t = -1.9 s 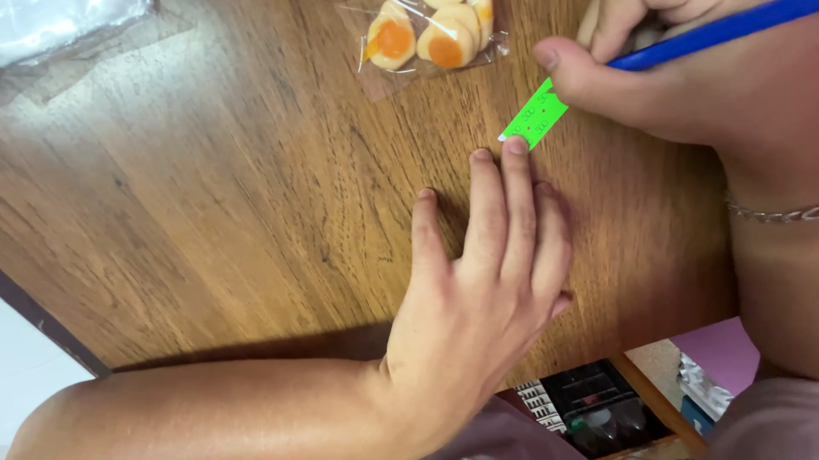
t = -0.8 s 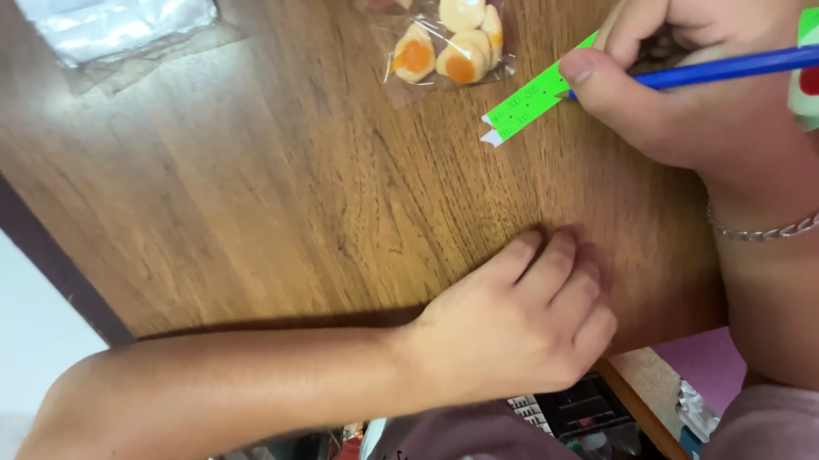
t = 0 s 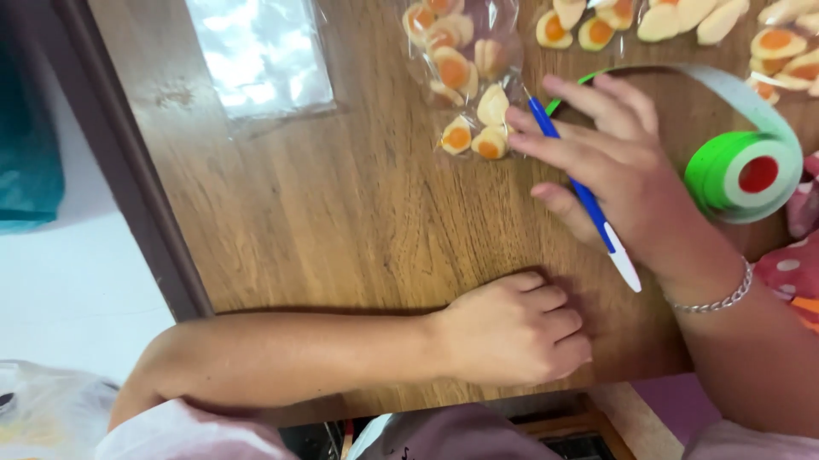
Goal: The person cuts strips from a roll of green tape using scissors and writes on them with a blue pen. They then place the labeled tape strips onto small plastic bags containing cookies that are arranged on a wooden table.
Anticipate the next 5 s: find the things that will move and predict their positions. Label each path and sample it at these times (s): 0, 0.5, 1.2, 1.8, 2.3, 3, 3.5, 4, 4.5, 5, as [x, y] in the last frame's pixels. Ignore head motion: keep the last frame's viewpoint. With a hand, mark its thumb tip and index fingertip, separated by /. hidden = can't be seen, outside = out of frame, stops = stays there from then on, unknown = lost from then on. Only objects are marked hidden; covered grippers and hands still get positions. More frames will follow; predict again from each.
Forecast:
blue pen with white cap: [582, 192] [650, 162] [629, 150] [639, 149] [641, 146] [647, 161] [726, 181] [698, 192] [694, 195] [691, 180]
roll of green label tape: [745, 175] [793, 164] outside outside outside outside [785, 153] [771, 167] [763, 165] [744, 171]
small clear bag of cookies: [582, 19] [582, 19] [598, 10] [539, 77] stops
left hand: [586, 334]/[558, 343] [606, 347]/[559, 338] [627, 53]/outside [562, 89]/outside [587, 57]/outside [553, 181]/[546, 180] [559, 244]/[552, 198] [554, 252]/[549, 201] [539, 252]/[537, 213] [544, 298]/[535, 208]
right hand: [532, 186]/[511, 141] [614, 107]/[601, 101] [599, 121]/[614, 102] [625, 112]/[626, 109] [625, 114]/[623, 109] [609, 127]/[613, 114] [636, 137]/[579, 129] [546, 175]/[585, 167] [542, 173]/[572, 164] [542, 171]/[589, 189]

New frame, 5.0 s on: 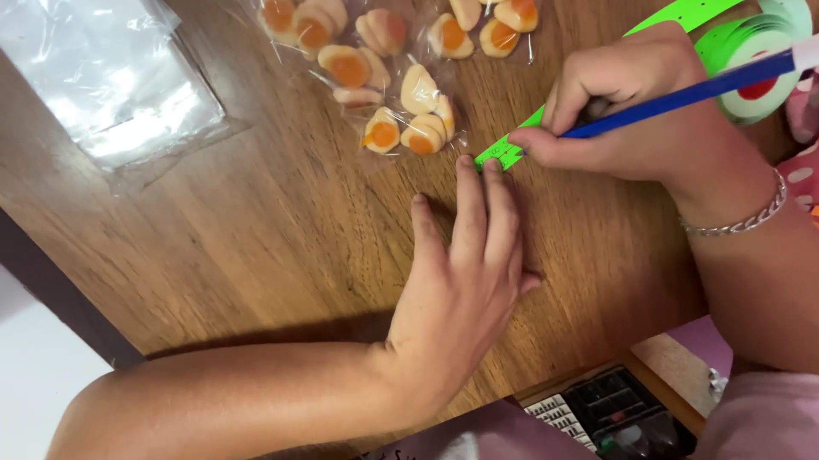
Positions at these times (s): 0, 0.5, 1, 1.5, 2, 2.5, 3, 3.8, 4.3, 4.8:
blue pen with white cap: [685, 97] [671, 109] [667, 107] [656, 112] [641, 118] [638, 118] [633, 124] [629, 123] [624, 128] [651, 110]
roll of green label tape: [751, 70] [753, 77] [746, 81] [734, 84] [712, 94] [503, 156] [502, 158] [500, 158] [500, 159] [510, 149]
right hand: [504, 130]/[564, 137] [502, 129]/[568, 136] [502, 130]/[560, 139] [495, 135]/[554, 141] [496, 144]/[563, 172] [499, 130]/[559, 157] [505, 137]/[572, 163] [506, 140]/[555, 144] [508, 140]/[556, 146] [527, 95]/[577, 121]

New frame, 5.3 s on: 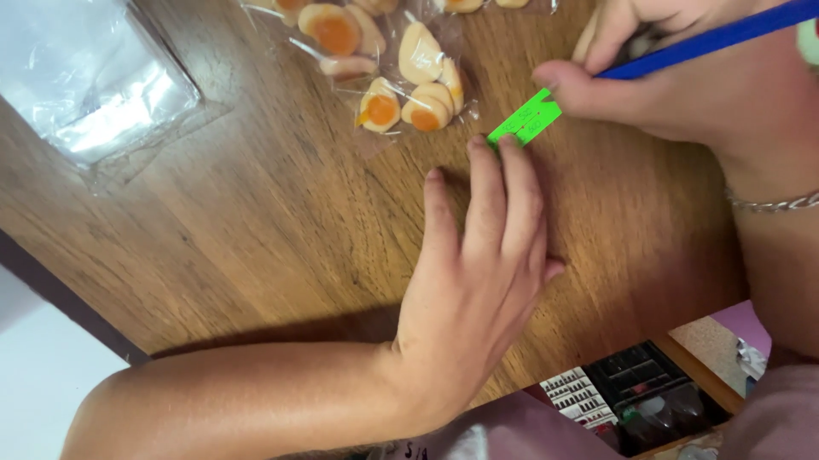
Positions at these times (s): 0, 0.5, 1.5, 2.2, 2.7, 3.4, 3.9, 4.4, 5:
blue pen with white cap: [710, 41] [705, 46] [701, 52] [689, 55] [688, 60] [690, 73] [678, 79] stops
roll of green label tape: [809, 38] outside [527, 119] [531, 117] [534, 116] [529, 124] stops
right hand: [540, 73]/[598, 74] [529, 68]/[595, 85] [539, 70]/[593, 86] [546, 52]/[601, 86] [556, 56]/[622, 83] [538, 97]/[597, 103] [545, 90]/[597, 98] [541, 88]/[596, 100] [550, 76]/[609, 90]

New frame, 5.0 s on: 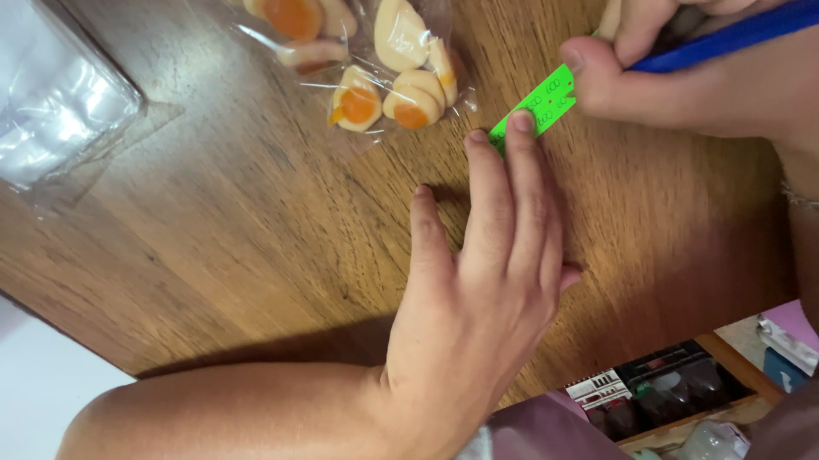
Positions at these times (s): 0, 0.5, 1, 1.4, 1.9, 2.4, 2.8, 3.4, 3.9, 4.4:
blue pen with white cap: [727, 41] [766, 12] outside outside outside outside outside outside hidden outside
roll of green label tape: [544, 103] [566, 83] outside outside outside outside outside outside outside outside
left hand: [575, 263]/[531, 141] [580, 255]/[533, 142] [577, 262]/[535, 142] [575, 266]/[536, 147] [581, 262]/[533, 145] [582, 264]/[535, 151] [597, 250]/[555, 127] [590, 247]/[540, 136] [586, 248]/[541, 140] [586, 245]/[535, 148]
right hand: [565, 43]/[639, 58] outside/[680, 50] [562, 23]/[687, 74] [558, 22]/[657, 47] [544, 30]/[636, 48] outside/[675, 22] [574, 7]/[671, 21] outside outside/[607, 33] [538, 50]/[632, 38]

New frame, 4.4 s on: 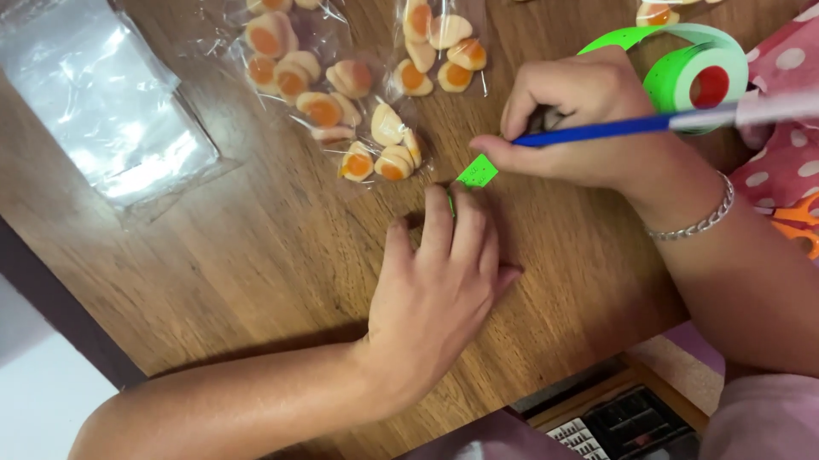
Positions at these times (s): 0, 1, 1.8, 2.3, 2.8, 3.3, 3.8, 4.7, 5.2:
blue pen with white cap: [653, 124] [612, 101] [606, 114] [602, 119] [604, 116] [607, 117] [604, 123] stops
roll of green label tape: [701, 84] [689, 93] [674, 106] [666, 109] [663, 108] [661, 110] [660, 115] stops
right hand: [471, 141]/[521, 137] [466, 144]/[513, 148] [462, 139]/[515, 153] [456, 146]/[513, 154] [474, 128]/[519, 149] [477, 130]/[520, 152] [477, 146]/[525, 161] [465, 154]/[516, 162] [476, 143]/[529, 162]

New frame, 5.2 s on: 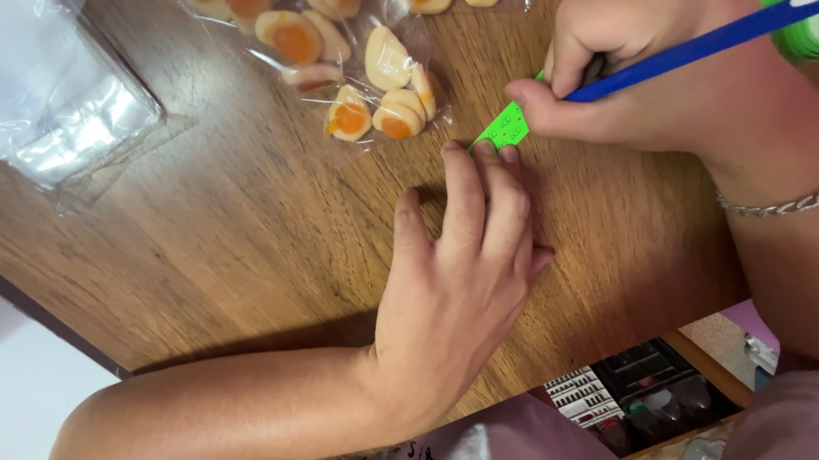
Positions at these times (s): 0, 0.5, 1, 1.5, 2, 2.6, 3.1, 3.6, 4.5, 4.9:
blue pen with white cap: [691, 51] [696, 49] [700, 42] outside outside outside hidden outside [661, 244] [661, 244]
roll of green label tape: [799, 31] [802, 30] [804, 30] [556, 80] outside outside outside outside outside outside
orange-handled scissors: hidden hidden hidden hidden outside outside outside outside outside [785, 162]
left hand: [548, 244]/[505, 148] [548, 243]/[502, 151] [551, 243]/[505, 148] [548, 243]/[508, 151] [572, 232]/[542, 149] [524, 171]/[557, 106] [571, 163]/[547, 81] [547, 149]/[526, 100] [554, 122]/[566, 101] [614, 65]/[618, 18]
right hand: [508, 80]/[579, 104] [516, 77]/[585, 105] [519, 80]/[580, 108] outside/[676, 12] [516, 75]/[588, 56] [578, 21]/outside outside [795, 85]/outside outside outside

